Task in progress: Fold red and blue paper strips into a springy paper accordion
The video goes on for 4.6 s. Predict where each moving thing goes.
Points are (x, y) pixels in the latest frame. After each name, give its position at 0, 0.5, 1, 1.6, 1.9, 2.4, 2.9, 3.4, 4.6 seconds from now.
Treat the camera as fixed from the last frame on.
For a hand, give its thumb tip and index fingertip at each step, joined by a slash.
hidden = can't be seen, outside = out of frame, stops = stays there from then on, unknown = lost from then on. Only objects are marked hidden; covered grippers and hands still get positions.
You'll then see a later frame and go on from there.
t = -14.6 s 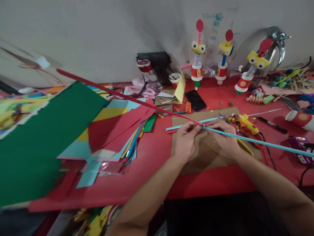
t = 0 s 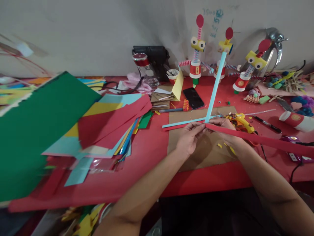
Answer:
right hand: (203, 125)/(202, 127) (203, 124)/(205, 125) (202, 125)/(202, 125) (201, 126)/(201, 126) (202, 126)/(202, 127) (205, 119)/(204, 129) (206, 119)/(208, 131) (201, 124)/(200, 130) (202, 125)/(203, 128)

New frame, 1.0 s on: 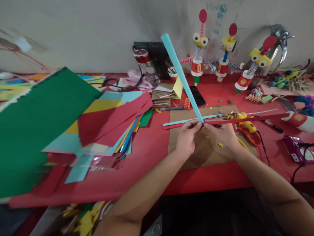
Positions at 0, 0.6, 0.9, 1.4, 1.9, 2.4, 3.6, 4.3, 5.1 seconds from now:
left hand: (204, 122)/(199, 122) (202, 122)/(199, 124) (202, 123)/(201, 125) (205, 123)/(200, 125) (207, 125)/(203, 127) (204, 122)/(200, 126) (206, 124)/(202, 124) (205, 122)/(202, 120) (207, 124)/(205, 121)
right hand: (204, 124)/(204, 124) (203, 125)/(203, 125) (204, 125)/(203, 126) (207, 118)/(205, 128) (209, 118)/(209, 130) (202, 123)/(202, 129) (204, 124)/(204, 127) (205, 122)/(201, 125) (205, 124)/(204, 123)

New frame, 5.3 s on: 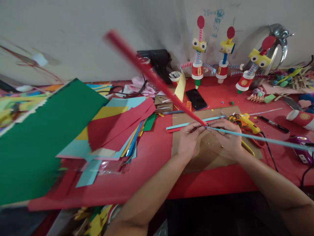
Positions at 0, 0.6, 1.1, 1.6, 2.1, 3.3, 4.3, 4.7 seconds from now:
left hand: (207, 127)/(204, 124) (208, 128)/(204, 128) (207, 127)/(200, 125) (206, 126)/(198, 126) (205, 126)/(200, 126) (207, 127)/(201, 129) (209, 126)/(205, 125) (206, 122)/(204, 125)

